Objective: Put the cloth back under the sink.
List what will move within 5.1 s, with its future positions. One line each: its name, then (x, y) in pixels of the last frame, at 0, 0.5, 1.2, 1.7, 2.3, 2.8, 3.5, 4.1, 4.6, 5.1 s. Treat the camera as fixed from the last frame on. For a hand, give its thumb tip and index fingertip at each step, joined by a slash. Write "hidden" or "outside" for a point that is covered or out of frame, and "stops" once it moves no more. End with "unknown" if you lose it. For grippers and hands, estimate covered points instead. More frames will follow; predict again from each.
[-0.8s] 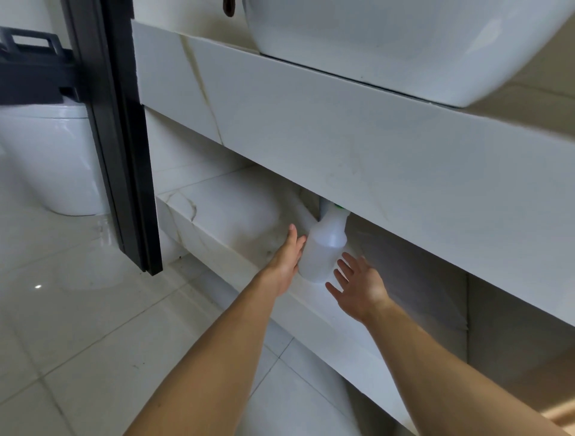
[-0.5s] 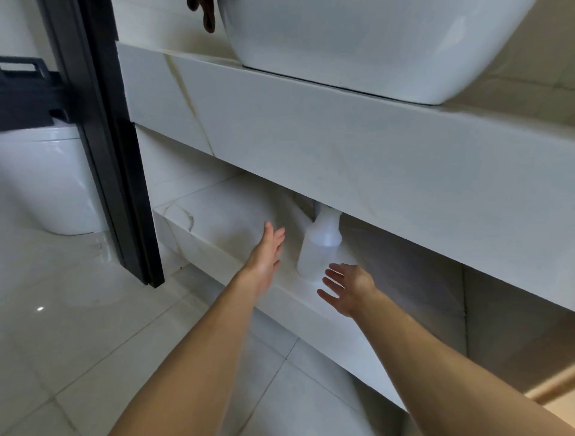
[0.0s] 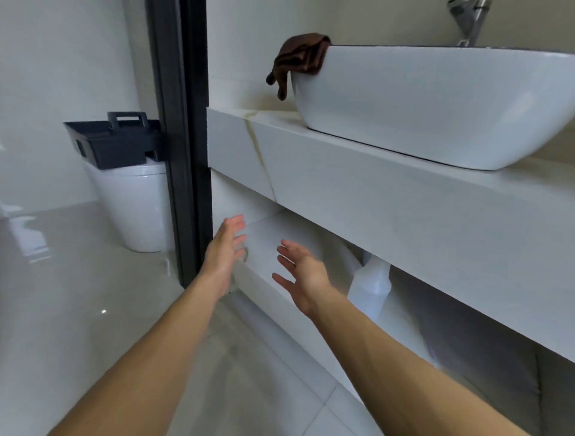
folded brown cloth: (299, 58) (299, 58) (310, 61) (311, 80) outside outside (142, 103) (232, 274) (287, 273) (298, 268)
left hand: (230, 218)/(244, 215) outside (302, 35)/(309, 37) (304, 64)/(315, 40) outside outside (85, 42)/(73, 37) (210, 240)/(202, 237) (278, 248)/(271, 235) (290, 246)/(286, 234)
right hand: (289, 250)/(280, 243) outside (359, 82)/(348, 97) (335, 83)/(335, 84) outside outside (206, 72)/(200, 71) (289, 267)/(264, 270) (319, 271)/(313, 268) (322, 275)/(324, 269)

